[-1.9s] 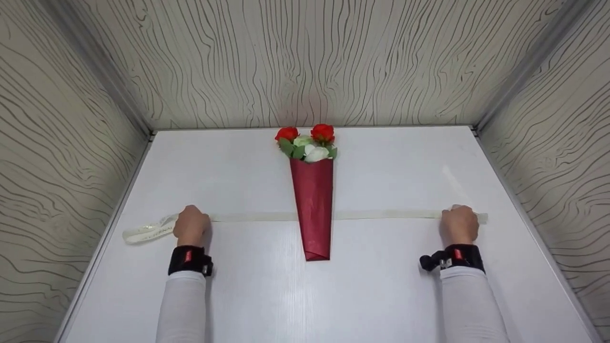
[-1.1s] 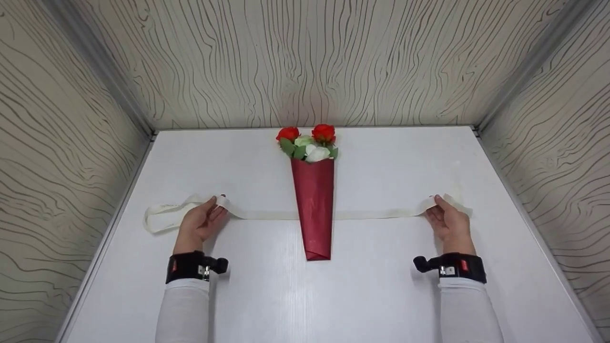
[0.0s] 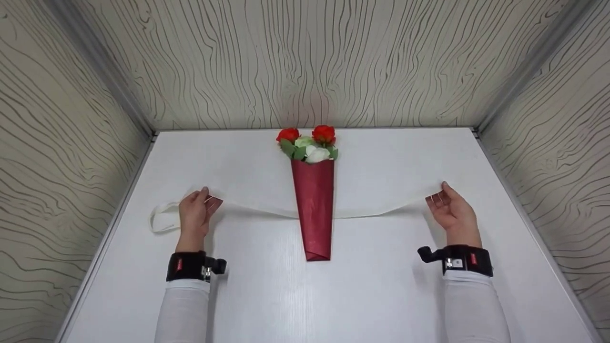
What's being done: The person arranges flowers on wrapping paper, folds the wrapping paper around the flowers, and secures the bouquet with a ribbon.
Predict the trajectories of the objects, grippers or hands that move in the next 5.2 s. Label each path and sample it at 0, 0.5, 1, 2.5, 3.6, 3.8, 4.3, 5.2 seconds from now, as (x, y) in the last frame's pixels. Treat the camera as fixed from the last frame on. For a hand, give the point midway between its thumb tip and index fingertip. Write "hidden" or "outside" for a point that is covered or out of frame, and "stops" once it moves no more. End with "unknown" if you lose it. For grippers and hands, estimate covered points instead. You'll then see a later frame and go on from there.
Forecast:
cream ribbon: (339, 214) (340, 212) (340, 207) (321, 177) stops
left hand: (216, 200) (224, 184) (250, 158) (325, 170) (321, 171) (315, 170) (305, 170) (319, 187)
right hand: (451, 191) (454, 172) (425, 145) (322, 155) (327, 170) (331, 165) stops

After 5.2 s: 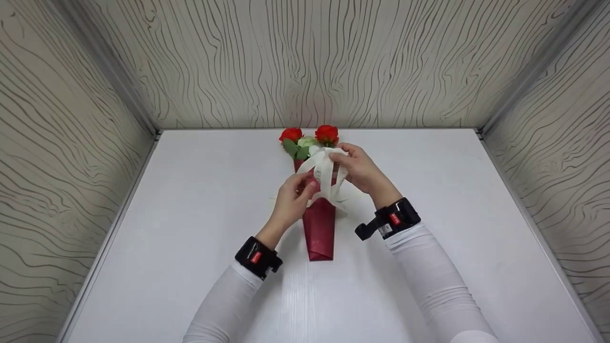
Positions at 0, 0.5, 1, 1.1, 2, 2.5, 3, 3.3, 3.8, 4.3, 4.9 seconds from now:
cream ribbon: (326, 177) (324, 178) (329, 177) (331, 173) (316, 181) (317, 197) (318, 206) stops
left hand: (322, 187) (322, 187) (313, 172) (308, 170) (243, 175) (224, 191) (213, 207) (208, 214) (197, 221) (193, 224) (192, 224)
right hand: (335, 163) (334, 166) (339, 169) (341, 168) (394, 172) (410, 192) (417, 208) (418, 212) (428, 211) (444, 208) (441, 212)

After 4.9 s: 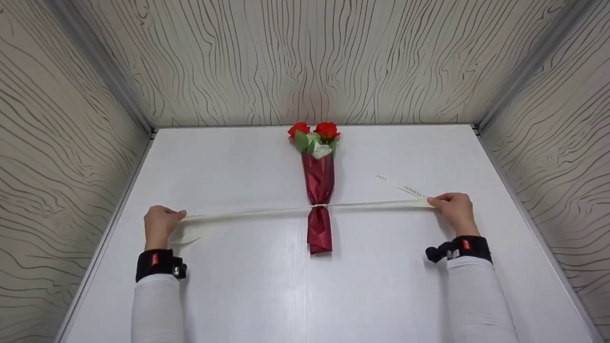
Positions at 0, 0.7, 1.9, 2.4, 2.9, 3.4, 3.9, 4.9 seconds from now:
left hand: (189, 223) (198, 215) (289, 232) (295, 243) (287, 241) (309, 206) (322, 196) (321, 207)
right hand: (438, 208) (436, 197) (366, 215) (366, 218) (366, 218) (367, 219) (367, 219) (428, 212)

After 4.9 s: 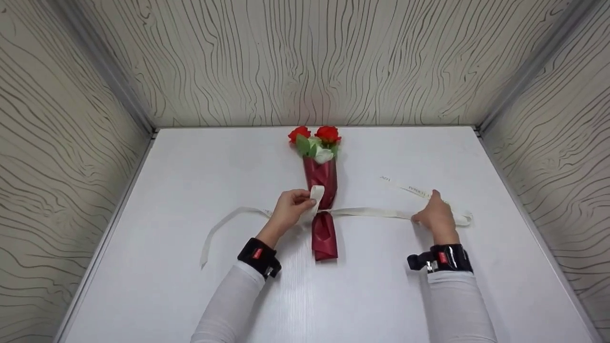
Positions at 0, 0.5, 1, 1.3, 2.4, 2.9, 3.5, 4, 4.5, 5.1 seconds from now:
left hand: (323, 208) (327, 222) (325, 228) (324, 226) (325, 231) (327, 230) (322, 214) (309, 211) (299, 213) (285, 187)
right hand: (430, 213) (435, 215) (433, 222) (420, 201) (314, 171) (303, 177) (325, 198) (332, 204) (335, 205) (340, 200)

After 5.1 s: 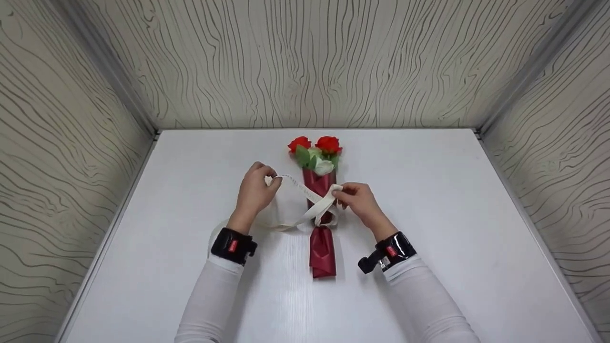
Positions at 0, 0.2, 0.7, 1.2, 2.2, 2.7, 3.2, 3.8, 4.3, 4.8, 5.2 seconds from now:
left hand: (286, 188) (283, 188) (261, 210) (271, 218) (282, 212) (327, 246) (345, 257) (323, 213) (321, 208) (314, 208) (309, 210)
right hand: (340, 202) (339, 202) (338, 204) (338, 204) (338, 201) (338, 202) (337, 202) (331, 202) (331, 207) (354, 236) (395, 211)

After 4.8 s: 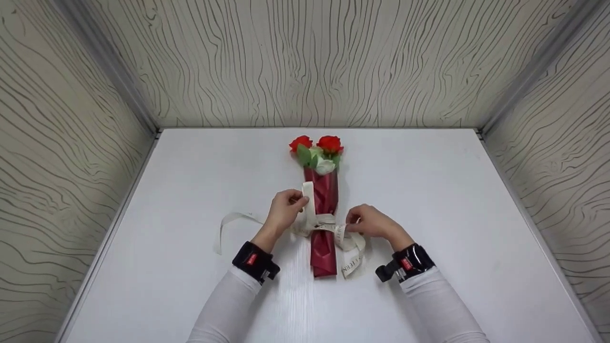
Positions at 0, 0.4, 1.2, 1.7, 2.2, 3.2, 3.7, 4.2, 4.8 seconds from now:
right hand: (355, 236) (396, 211) (376, 209) (347, 240) (345, 256) (344, 247) (335, 243) (326, 228) (327, 228)

